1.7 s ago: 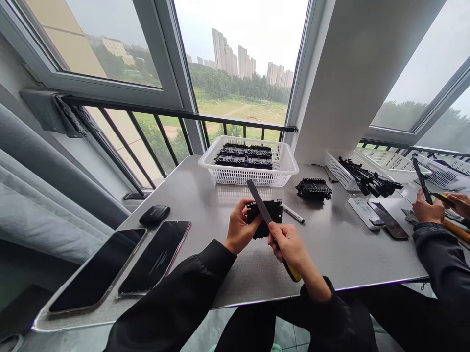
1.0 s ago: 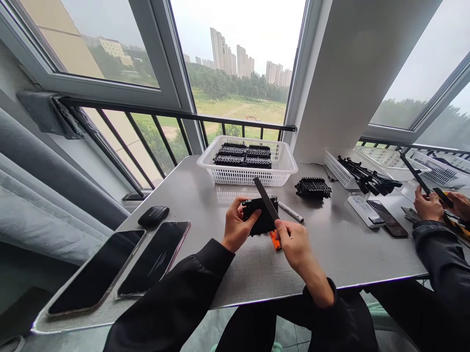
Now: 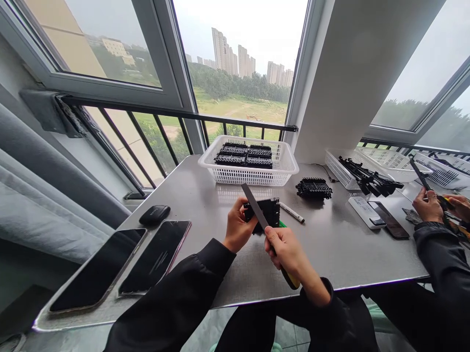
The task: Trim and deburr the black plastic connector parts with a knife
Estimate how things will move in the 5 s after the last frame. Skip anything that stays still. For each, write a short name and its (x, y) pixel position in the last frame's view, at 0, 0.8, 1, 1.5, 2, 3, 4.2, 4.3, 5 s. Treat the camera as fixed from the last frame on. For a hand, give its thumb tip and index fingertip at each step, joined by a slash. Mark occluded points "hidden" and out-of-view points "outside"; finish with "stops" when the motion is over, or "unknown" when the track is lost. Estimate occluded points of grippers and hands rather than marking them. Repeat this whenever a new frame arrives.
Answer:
black plastic connector plate: (263, 215) (262, 217) (268, 223) (260, 213) (264, 215) (270, 216) (267, 213) stops
flat metal file with yellow-black handle: (269, 233) (292, 216) (302, 214) (297, 216) (298, 218) (288, 225) (295, 219) (292, 219) (303, 214)
left hand: (265, 213)/(253, 208) (265, 212)/(255, 200) (269, 221)/(268, 213) (260, 208)/(245, 204) (263, 207)/(252, 198) (270, 215)/(261, 208) (264, 211)/(256, 202) stops
right hand: (266, 226)/(268, 251) (284, 215)/(282, 225) (285, 211)/(290, 214) (278, 216)/(284, 213) (281, 216)/(287, 218) (285, 219)/(294, 229) (291, 213)/(306, 227) (292, 213)/(307, 227) (297, 209)/(310, 224)

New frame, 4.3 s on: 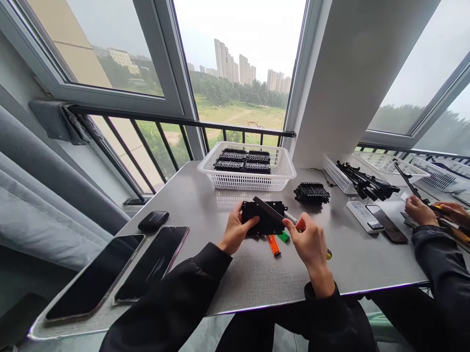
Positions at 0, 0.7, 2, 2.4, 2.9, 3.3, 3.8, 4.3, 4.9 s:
black plastic connector plate: (264, 218) (263, 218) (268, 226) (267, 224) (265, 228) (268, 216) (275, 237) (265, 224) (262, 221)
flat metal file with yellow-black handle: (289, 224) (301, 219) (295, 222) (296, 220) (293, 221) (296, 219) (302, 217) (297, 220) (278, 229)
left hand: (262, 216)/(255, 207) (262, 217)/(255, 210) (267, 224)/(260, 213) (265, 221)/(257, 203) (257, 211)/(256, 202) (255, 208)/(256, 202) (256, 209)/(257, 214) (264, 220)/(257, 215) (259, 218)/(249, 213)
right hand: (289, 218)/(304, 231) (294, 214)/(307, 229) (278, 219)/(291, 216) (286, 216)/(286, 221) (282, 217)/(280, 225) (285, 215)/(284, 215) (289, 214)/(287, 218) (295, 211)/(286, 220) (274, 222)/(274, 244)

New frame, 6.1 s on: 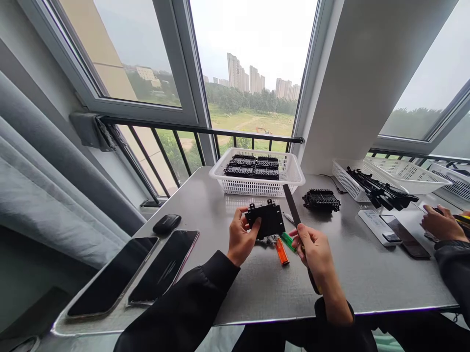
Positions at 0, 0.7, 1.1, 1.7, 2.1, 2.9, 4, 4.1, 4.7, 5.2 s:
black plastic connector plate: (265, 220) (270, 231) (280, 223) (275, 214) (278, 218) (274, 220) (270, 219) (272, 220) (274, 217) (278, 213)
flat metal file with yellow-black handle: (301, 232) (302, 241) (316, 233) (316, 235) (299, 246) (305, 246) (325, 251) (326, 245) (305, 237) (294, 244)
left hand: (263, 217)/(252, 212) (267, 225)/(262, 214) (259, 211)/(271, 218) (267, 222)/(263, 210) (267, 221)/(265, 216) (267, 219)/(260, 215) (266, 216)/(259, 211) (267, 216)/(260, 211) (263, 218)/(260, 214) (279, 236)/(276, 234)
right hand: (299, 224)/(291, 237) (286, 232)/(287, 222) (299, 224)/(303, 220) (311, 230)/(322, 252) (288, 238)/(299, 259) (293, 237)/(307, 258) (311, 241)/(331, 259) (310, 240)/(330, 257) (289, 230)/(291, 226) (279, 231)/(279, 218)

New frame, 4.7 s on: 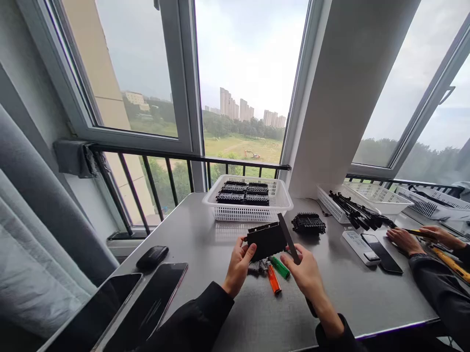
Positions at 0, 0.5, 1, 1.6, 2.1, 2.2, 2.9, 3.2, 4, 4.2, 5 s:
black plastic connector plate: (267, 241) (271, 237) (274, 240) (268, 249) (263, 255) (264, 256) (266, 259) (264, 259) (267, 262) stops
flat metal file with yellow-black handle: (296, 259) (286, 267) (295, 263) (301, 261) (310, 255) (316, 263) (319, 266) (313, 269) (302, 269) (312, 269) (302, 264)
left hand: (257, 242)/(253, 238) (272, 260)/(269, 258) (252, 239)/(254, 251) (262, 253)/(253, 231) (255, 254)/(243, 244) (255, 255)/(244, 245) (255, 257)/(245, 251) (255, 257)/(246, 250) (259, 262)/(254, 253) (256, 262)/(251, 253) (262, 262)/(255, 257)
right hand: (281, 253)/(283, 250) (273, 254)/(271, 242) (283, 249)/(275, 243) (285, 254)/(278, 253) (303, 246)/(303, 264) (305, 250)/(311, 269) (304, 261)/(320, 273) (299, 263)/(317, 275) (293, 266)/(309, 276) (300, 266)/(317, 276) (286, 265)/(294, 269)

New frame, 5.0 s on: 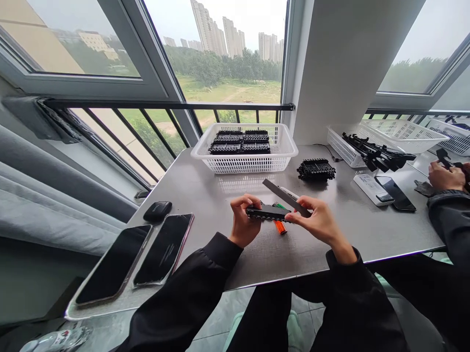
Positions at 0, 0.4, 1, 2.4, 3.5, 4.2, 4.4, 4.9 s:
black plastic connector plate: (268, 212) (273, 215) (272, 213) (262, 194) (269, 203) stops
flat metal file with yellow-black handle: (305, 212) (303, 210) (301, 208) (315, 195) (308, 208) (317, 208) (308, 209) (306, 205)
left hand: (262, 212)/(251, 208) (263, 213)/(255, 213) (262, 213)/(247, 221) (258, 200)/(249, 193) (263, 206)/(258, 201) stops
right hand: (287, 214)/(297, 216) (282, 210)/(296, 214) (287, 205)/(293, 207) (317, 188)/(313, 209) (300, 203)/(310, 214) (305, 204)/(313, 215) (299, 206)/(307, 215) (288, 204)/(291, 203)

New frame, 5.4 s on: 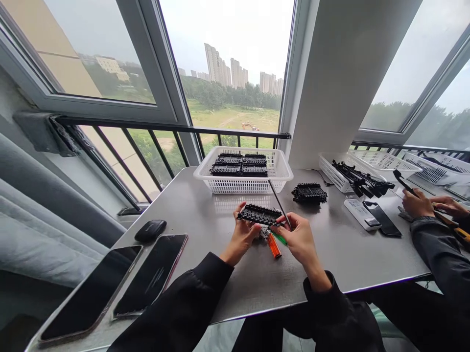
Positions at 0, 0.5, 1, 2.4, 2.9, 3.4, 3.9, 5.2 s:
black plastic connector plate: (259, 215) (245, 212) (239, 213) (238, 212) (254, 222) (240, 215) (252, 221) (260, 227)
flat metal file with yellow-black handle: (288, 222) (290, 222) (294, 236) stops
small dark utility knife: (256, 238) (256, 238) (256, 238) (279, 213) (284, 211) (255, 230) (270, 222) (267, 220)
right hand: (270, 226)/(276, 226) (286, 220)/(285, 216) (285, 230)/(283, 225) (273, 214)/(274, 211) (282, 211)/(278, 200) (266, 237)/(250, 224) (272, 228)/(262, 212) (269, 226)/(265, 209)

